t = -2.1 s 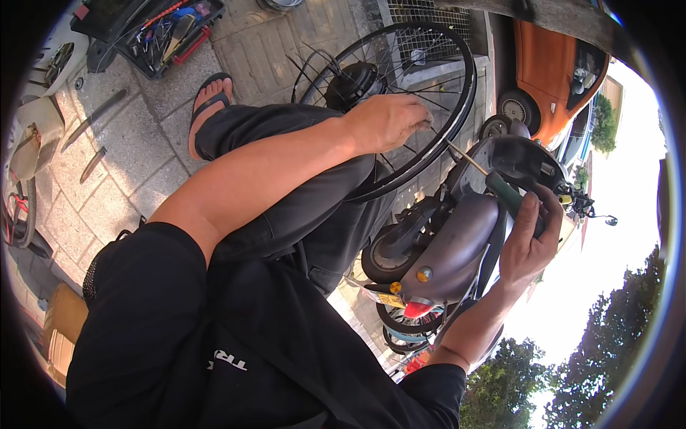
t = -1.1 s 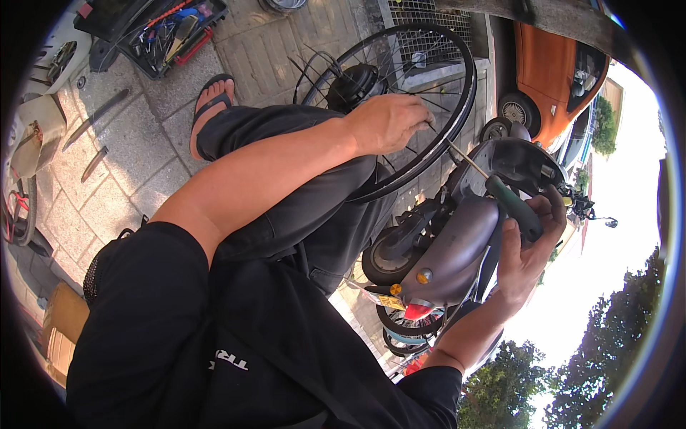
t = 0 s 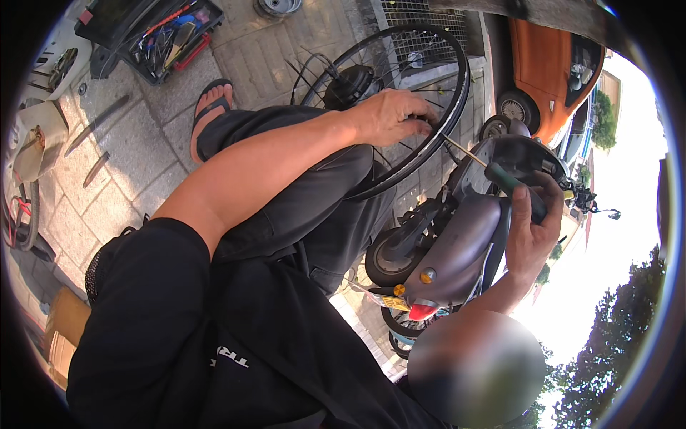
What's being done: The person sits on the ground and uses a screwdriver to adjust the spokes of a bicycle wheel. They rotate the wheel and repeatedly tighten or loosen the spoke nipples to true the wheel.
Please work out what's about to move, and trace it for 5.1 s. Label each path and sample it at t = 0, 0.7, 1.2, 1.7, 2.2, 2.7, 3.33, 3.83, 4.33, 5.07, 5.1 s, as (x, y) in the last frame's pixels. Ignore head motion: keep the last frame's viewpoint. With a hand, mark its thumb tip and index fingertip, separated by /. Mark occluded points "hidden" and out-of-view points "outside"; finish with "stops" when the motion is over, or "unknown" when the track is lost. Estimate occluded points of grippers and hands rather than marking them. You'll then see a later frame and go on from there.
black spoked bicycle wheel with hub motor: (379, 105) (395, 109) (399, 111) (385, 107) (386, 103) (388, 104) (386, 105) (385, 103) (376, 100) (393, 106) (394, 107)
green-handled screwdriver: (494, 172) (532, 197) (457, 158) (450, 139) (446, 132) (444, 131) (444, 130) (443, 128) stops
left hand: (425, 132)/(434, 124) (418, 132)/(428, 126) (421, 133)/(425, 131) (338, 68)/(337, 63) (318, 67)/(320, 66) (314, 64)/(315, 68) (315, 63)/(320, 65) (316, 65)/(316, 62) (312, 74)/(311, 68) (331, 78)/(329, 83) (341, 78)/(340, 85)
right hand: (524, 187)/(538, 175) (549, 229)/(577, 232) (451, 139)/(455, 133) (440, 124)/(451, 121) (439, 117)/(448, 113) stops

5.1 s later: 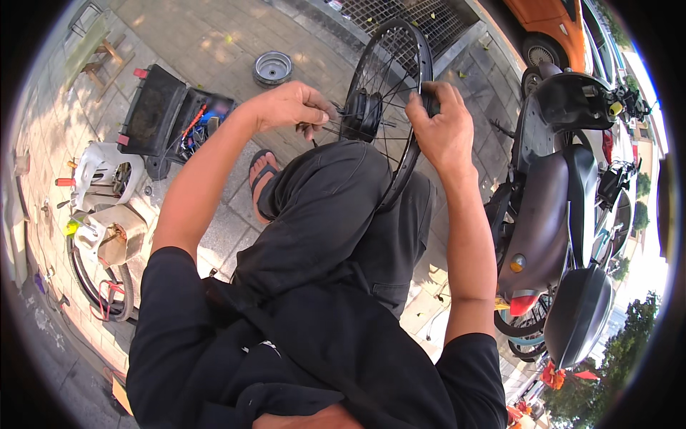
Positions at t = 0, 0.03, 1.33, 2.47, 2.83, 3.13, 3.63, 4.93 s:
black spoked bicycle wheel with hub motor: (384, 113) (384, 113) (375, 106) (398, 107) (397, 103) (391, 101) (388, 104) (386, 107)
green-handled screwdriver: (431, 105) (430, 104) (456, 143) (451, 152) (443, 155) (447, 155) (442, 165) (444, 161)
left hand: (325, 116)/(329, 120) (330, 112)/(337, 118) (394, 88)/(396, 91) (410, 104)/(410, 105) (433, 89)/(432, 97) (429, 95)/(422, 100) (423, 96)/(419, 106) (424, 123)/(427, 138)
right hand: (416, 97)/(426, 87) (416, 96)/(426, 87) (422, 86)/(432, 86) (454, 87)/(435, 104) (459, 88)/(433, 99) (455, 91)/(440, 105) (431, 109)/(428, 115) (423, 116)/(418, 121)

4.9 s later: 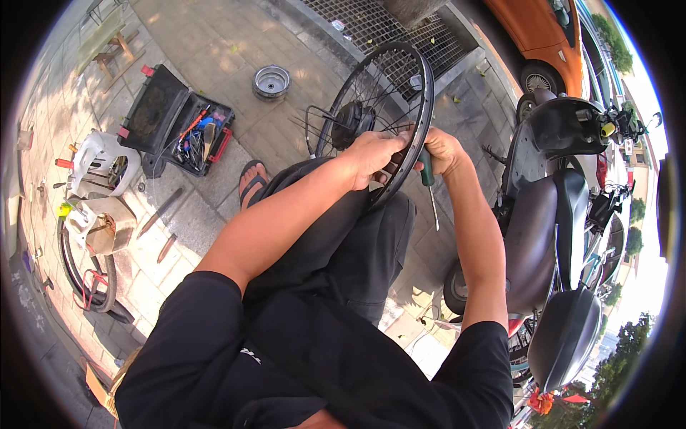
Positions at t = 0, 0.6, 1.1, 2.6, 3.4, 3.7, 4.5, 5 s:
black spoked bicycle wheel with hub motor: (372, 123) (375, 124) (377, 127) (344, 118) (364, 105) (353, 113) (362, 122) (355, 120)
green-handled screwdriver: (428, 180) (423, 184) hidden hidden (366, 203) (347, 180) (432, 175) (424, 121)
left hand: (407, 140)/(409, 155) (400, 158)/(397, 162) (403, 159)/(398, 168) (327, 131)/(333, 125) (350, 116)/(355, 107) (345, 140)/(353, 132) (375, 125)/(380, 111) (380, 124)/(382, 106)
right hand: (408, 133)/(403, 139) (404, 135)/(412, 140) (413, 141)/(427, 141) (388, 170)/(382, 165) (335, 194)/(337, 193) (347, 183)/(349, 181) (430, 144)/(427, 135) (400, 116)/(397, 107)

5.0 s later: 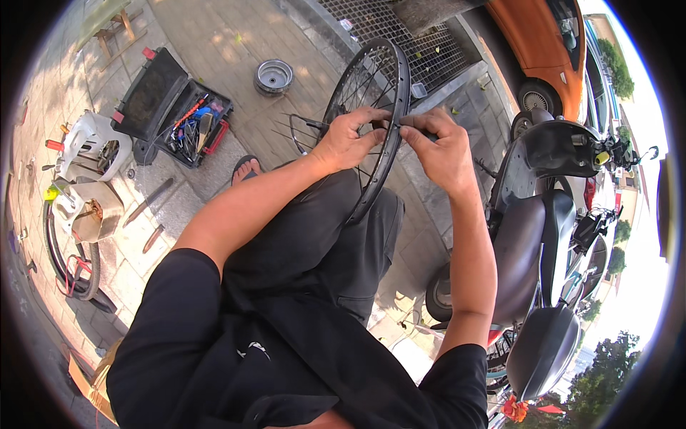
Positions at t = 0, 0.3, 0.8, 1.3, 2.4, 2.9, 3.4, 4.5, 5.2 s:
black spoked bicycle wheel with hub motor: (361, 129) (359, 127) (358, 125) (362, 124) (364, 127) (362, 129) (353, 131) (348, 128) (347, 127)
green-handled screwdriver: (429, 136) (426, 137) (421, 143) (417, 145) (457, 123) (459, 121) (472, 115) (469, 108) (467, 105)
right hand: (408, 131)/(406, 121) (405, 132)/(403, 122) (402, 133)/(401, 124) (406, 137)/(408, 123) (519, 81)/(512, 64) (490, 69)/(488, 54) (502, 58)/(497, 43) (495, 48)/(492, 37) (493, 42)/(489, 31)

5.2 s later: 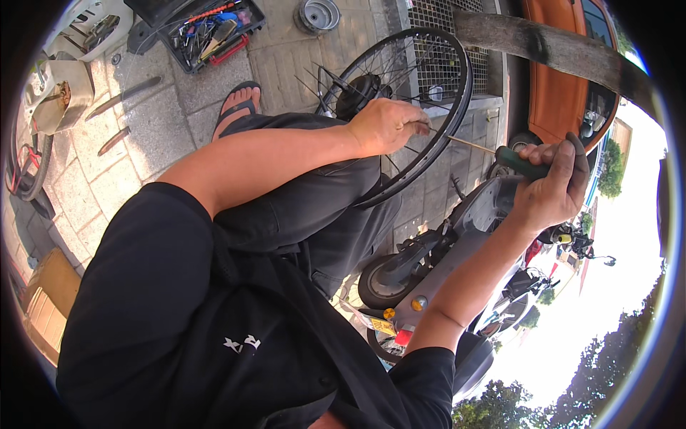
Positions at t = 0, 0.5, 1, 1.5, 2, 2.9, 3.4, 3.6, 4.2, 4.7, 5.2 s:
green-handled screwdriver: (505, 157) (505, 160) (505, 162) (508, 159) (507, 157) (506, 167) (505, 174) (510, 172) (500, 166) (504, 160) (505, 162)
right hand: (568, 146)/(569, 133) (568, 150)/(567, 137) (566, 150)/(566, 140) (566, 143)/(566, 134) (548, 152)/(558, 143) (538, 182)/(551, 168) (515, 199)/(539, 177) (519, 197)/(539, 173) (532, 186)/(546, 173) (537, 181)/(549, 167) (537, 182)/(549, 170)

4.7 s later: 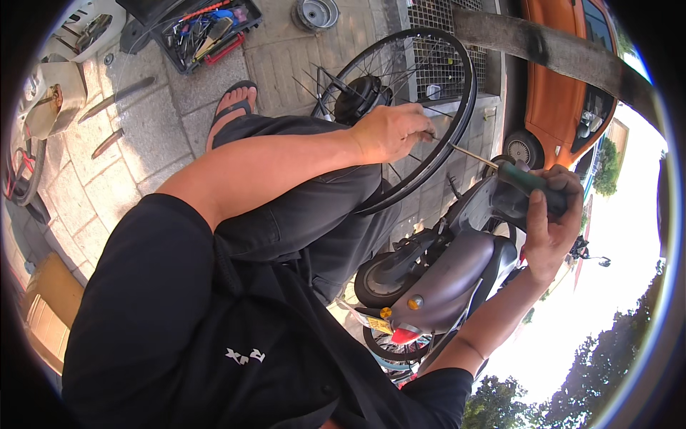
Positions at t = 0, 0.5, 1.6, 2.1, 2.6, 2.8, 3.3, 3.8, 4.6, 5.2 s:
green-handled screwdriver: (507, 172) (508, 173) (505, 177) (503, 184) (505, 183) (502, 182) (502, 186) stops
left hand: (422, 137)/(431, 134) (419, 135)/(439, 133) (422, 133)/(435, 131) (426, 139)/(433, 134) (431, 145)/(442, 136) (431, 145)/(442, 136) (435, 145)/(445, 139) stops
right hand: (538, 193)/(551, 180) (539, 195)/(550, 183) (538, 192)/(547, 178) (535, 199)/(549, 176) (537, 204)/(555, 179) (532, 195)/(552, 176) (528, 208)/(555, 180) (530, 208)/(546, 186) (532, 208)/(556, 185) (531, 201)/(542, 188)

